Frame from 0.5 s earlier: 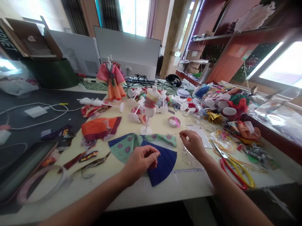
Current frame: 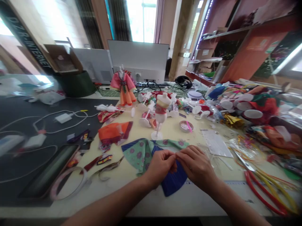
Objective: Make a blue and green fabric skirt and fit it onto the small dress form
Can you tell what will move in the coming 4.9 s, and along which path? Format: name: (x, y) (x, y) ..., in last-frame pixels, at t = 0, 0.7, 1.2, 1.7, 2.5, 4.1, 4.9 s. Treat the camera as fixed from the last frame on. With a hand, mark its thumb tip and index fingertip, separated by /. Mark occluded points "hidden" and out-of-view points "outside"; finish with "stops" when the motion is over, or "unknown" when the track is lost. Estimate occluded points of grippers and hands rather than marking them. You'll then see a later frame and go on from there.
roll of white double-sided tape: (68, 183) (68, 183) (68, 183) (69, 183) hidden (158, 143) (147, 145)
left hand: (179, 154)/(179, 161) (131, 172)/(137, 171) (96, 164)/(100, 161) (67, 176)/(70, 176) unknown
right hand: (179, 157)/(174, 157) (192, 140)/(191, 140) (194, 140)/(192, 140) (193, 141)/(192, 140) (187, 143)/(187, 144) (171, 152)/(168, 147) (191, 149)/(190, 144)

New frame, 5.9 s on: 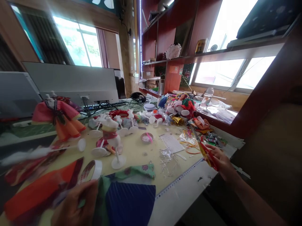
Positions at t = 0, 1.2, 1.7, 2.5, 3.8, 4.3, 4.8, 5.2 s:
roll of white double-sided tape: hidden (77, 177) (76, 187) (76, 190) (84, 187) hidden hidden hidden
scissors with red and yellow handles: (206, 153) (129, 178) (127, 178) (128, 179) (129, 174) (125, 179) stops
small cut strip of tape: hidden hidden hidden hidden (108, 165) (105, 172) (104, 172) (102, 173)
right hand: (206, 153)/(203, 146) (123, 198)/(119, 172) (119, 200)/(120, 172) (119, 199)/(120, 173) (120, 196)/(121, 168) (118, 213)/(119, 173) (117, 214)/(118, 174) (118, 213)/(119, 176)

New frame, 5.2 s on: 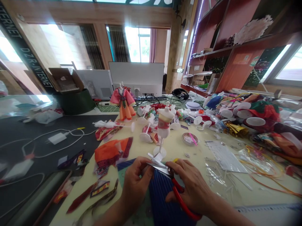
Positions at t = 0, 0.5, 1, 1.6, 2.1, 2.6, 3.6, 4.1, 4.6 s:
roll of white double-sided tape: hidden hidden (149, 161) (117, 143) (78, 184) (76, 192) stops
scissors with red and yellow handles: (171, 174) (171, 175) (179, 168) (178, 171) (176, 175) (174, 174) (175, 168) (172, 169) (170, 172)
small cut strip of tape: (152, 156) (151, 157) hidden hidden (156, 156) (154, 161) (153, 164) (149, 167) (155, 170)
left hand: (154, 166)/(152, 166) (153, 164)/(152, 167) (151, 160)/(145, 147) (121, 151)/(114, 134) (79, 194)/(85, 188) (81, 202)/(87, 196) (150, 162)/(151, 164) (146, 156)/(146, 158) (152, 167)/(154, 158)
right hand: (165, 202)/(166, 166) (165, 192)/(167, 166) (173, 174)/(175, 156) (173, 178)/(173, 158) (171, 182)/(170, 162) (170, 182)/(168, 163) (174, 174)/(170, 160) (173, 175)/(168, 161) (172, 176)/(167, 164)

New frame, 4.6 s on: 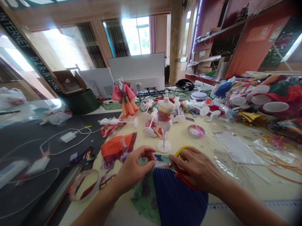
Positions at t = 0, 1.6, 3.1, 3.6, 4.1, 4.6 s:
scissors with red and yellow handles: (174, 165) (284, 176) outside stops
small cut strip of tape: (158, 164) hidden (167, 166) (166, 167) (161, 163) (161, 162)
left hand: (155, 161)/(156, 152) (147, 147)/(145, 141) (164, 166)/(165, 156) (165, 168)/(167, 159) (156, 156)/(158, 153) (159, 161)/(161, 159)
right hand: (177, 170)/(171, 157) (288, 188)/(286, 169) (178, 175)/(173, 170) (172, 174)/(170, 176) (169, 168)/(169, 163) (168, 170)/(165, 165)

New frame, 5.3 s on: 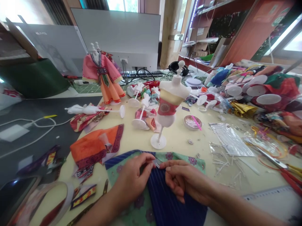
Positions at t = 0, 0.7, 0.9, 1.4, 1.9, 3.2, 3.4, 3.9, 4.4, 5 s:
right hand: (166, 171)/(158, 165) (166, 167)/(159, 167) (167, 168)/(161, 166) (166, 169)/(159, 166) (165, 166)/(162, 170) (165, 164)/(163, 170) (165, 164)/(161, 170) (166, 161)/(158, 166) stops

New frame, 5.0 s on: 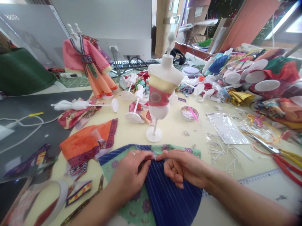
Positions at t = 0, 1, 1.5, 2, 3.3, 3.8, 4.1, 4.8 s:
small cut strip of tape: (155, 157) (156, 157) (156, 157) (158, 158) hidden (157, 157) (156, 158) (161, 163)
left hand: (149, 161)/(154, 157) (151, 162)/(155, 159) (151, 163)/(156, 159) (150, 161)/(155, 159) (149, 159)/(154, 156) (150, 158)/(157, 153) (151, 159)/(159, 155) (157, 174)/(162, 176)
right hand: (163, 152)/(155, 158) (165, 153)/(158, 160) (166, 154)/(158, 160) (168, 166)/(161, 165) (160, 171)/(156, 160) (165, 157)/(159, 155) (162, 157)/(159, 159) (168, 162)/(168, 168)

